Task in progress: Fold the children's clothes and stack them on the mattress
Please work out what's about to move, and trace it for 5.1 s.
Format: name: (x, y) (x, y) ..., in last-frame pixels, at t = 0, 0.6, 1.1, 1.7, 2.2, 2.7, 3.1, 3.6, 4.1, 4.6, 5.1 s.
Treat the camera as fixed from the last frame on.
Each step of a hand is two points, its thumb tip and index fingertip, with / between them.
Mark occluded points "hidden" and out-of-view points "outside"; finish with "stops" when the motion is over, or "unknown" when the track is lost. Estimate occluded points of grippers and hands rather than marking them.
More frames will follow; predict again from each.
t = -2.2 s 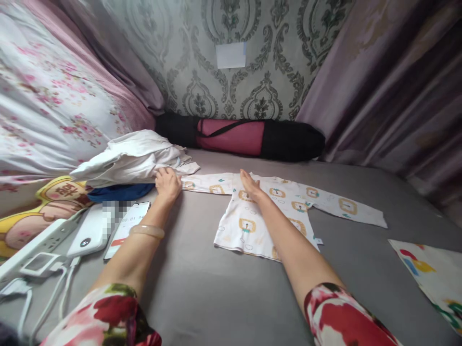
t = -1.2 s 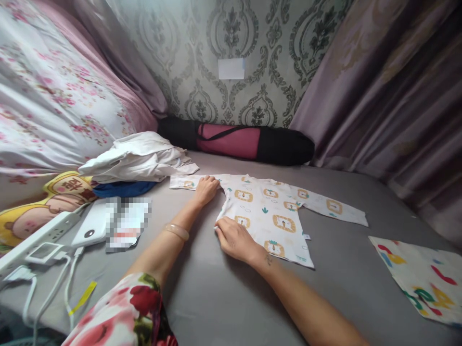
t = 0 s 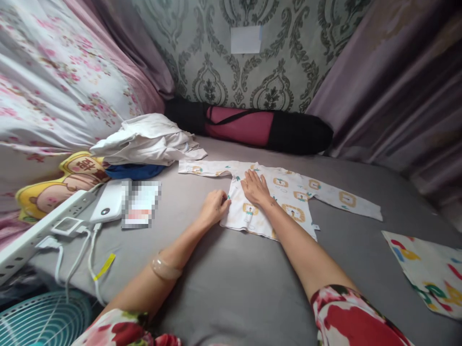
left hand: (228, 201)/(226, 202) (218, 195)/(219, 196) (226, 213)/(219, 218) (230, 216)/(222, 212) (224, 219)/(218, 213) (255, 212)/(260, 206) (252, 214)/(244, 197) (250, 217)/(238, 197) (263, 206)/(259, 194) (266, 182)/(260, 173) (262, 170)/(259, 167)
right hand: (243, 181)/(246, 173) (210, 238)/(210, 217) (318, 231)/(315, 235) (312, 239)/(314, 231) (318, 246)/(311, 235) (259, 215)/(258, 198) (261, 217)/(266, 201) (295, 227)/(302, 213) (275, 216)/(277, 202) (273, 188)/(277, 179) (273, 178)/(278, 171)

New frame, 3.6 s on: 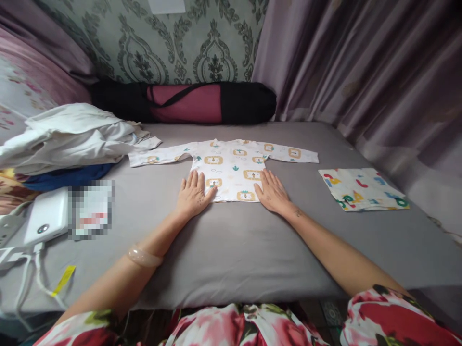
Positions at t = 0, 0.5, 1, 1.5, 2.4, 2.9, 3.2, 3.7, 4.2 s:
left hand: (216, 188)/(203, 174) (226, 175)/(222, 166) (227, 154)/(221, 147) (222, 144)/(219, 142) (226, 147)/(225, 140) (228, 150)/(229, 146) (228, 150)/(229, 146) (232, 148)/(233, 146) (260, 151)/(260, 147)
right hand: (256, 185)/(261, 172) (237, 180)/(239, 169) (234, 158)/(237, 150) (233, 148)/(237, 142) (233, 148)/(238, 141) (252, 137)/(249, 135) (312, 146)/(313, 144) (312, 159)/(317, 158) (317, 137)/(318, 139)

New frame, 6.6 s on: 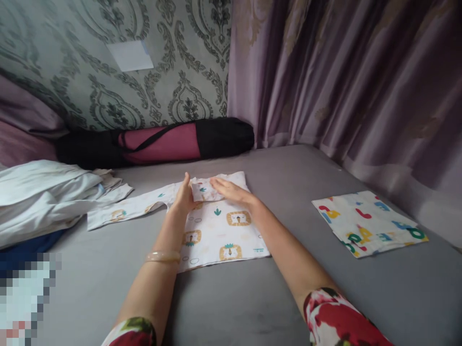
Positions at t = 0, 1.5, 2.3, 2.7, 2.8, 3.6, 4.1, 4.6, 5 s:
right hand: (215, 175)/(210, 175) (238, 180)/(237, 176) (241, 173)/(237, 174) (240, 173)/(241, 174) (241, 172)/(241, 174) (223, 181)/(231, 173) (215, 187)/(219, 177) (201, 192)/(205, 182) (185, 193)/(192, 182)

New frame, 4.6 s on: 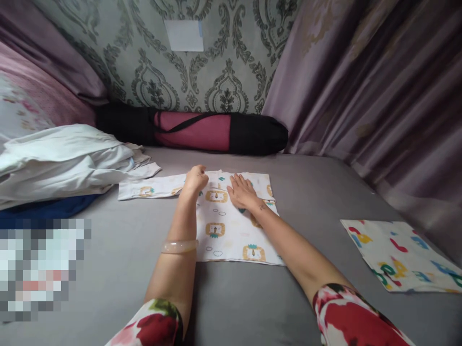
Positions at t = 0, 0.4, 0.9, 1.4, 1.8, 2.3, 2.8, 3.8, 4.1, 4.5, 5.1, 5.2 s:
white lion-print child's shirt: (236, 214) (235, 214) (235, 215) (237, 213) (237, 214) (235, 214) (235, 214) (232, 213) (230, 213) (228, 212) (231, 213) (226, 213)
left hand: (202, 179)/(207, 169) (200, 174)/(204, 167) (209, 180)/(213, 171) (217, 186)/(220, 181) (218, 186)/(221, 182) (216, 183)/(218, 181) (164, 172)/(160, 172) (141, 165)/(136, 166) (146, 137)/(144, 136) (154, 130)/(153, 126) (180, 130)/(176, 132) (185, 130)/(181, 134)
right hand: (227, 187)/(230, 177) (212, 185)/(217, 175) (210, 181)/(214, 171) (244, 181)/(251, 173) (253, 179)/(259, 172) (257, 181)/(262, 174) (212, 186)/(214, 176) (211, 186)/(213, 178) (198, 183)/(197, 179) (189, 189)/(197, 176) (199, 178)/(203, 164) (208, 173)/(210, 165)

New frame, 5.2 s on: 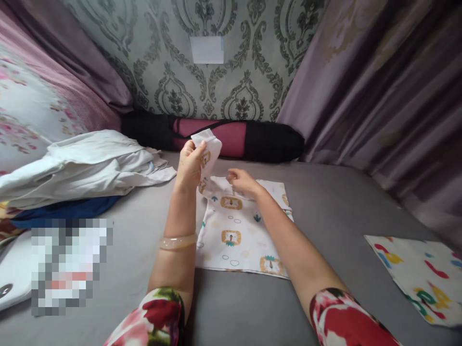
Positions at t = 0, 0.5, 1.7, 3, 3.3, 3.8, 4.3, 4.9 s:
left hand: (209, 138)/(204, 141) (228, 143)/(237, 147) (221, 179)/(217, 183) (233, 181)/(234, 178) (238, 183)/(233, 181) (232, 185)/(223, 177) (233, 185)/(221, 177) (237, 187)/(225, 179)
right hand: (224, 179)/(225, 172) (275, 180)/(253, 180) (271, 189)/(271, 194) (239, 192)/(237, 181) (233, 199)/(233, 184) (247, 194)/(254, 184) (254, 191)/(265, 183) (259, 189)/(265, 181)

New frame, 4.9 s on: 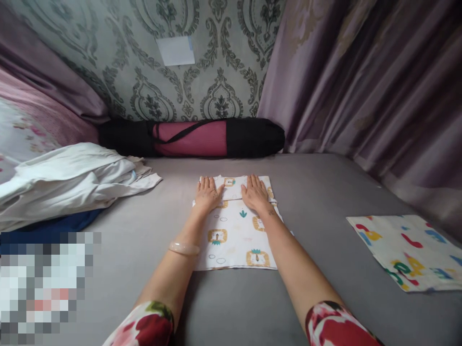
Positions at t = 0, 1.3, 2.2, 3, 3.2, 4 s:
left hand: (222, 186)/(211, 179) (179, 150)/(187, 156) (175, 152)/(184, 162) (186, 155)/(192, 162) (191, 156)/(196, 162) (206, 169)/(203, 167)
right hand: (244, 186)/(250, 177) (223, 193)/(226, 182) (200, 188)/(204, 177) (200, 183)/(207, 174) (211, 186)/(217, 177) (235, 181)/(240, 174)

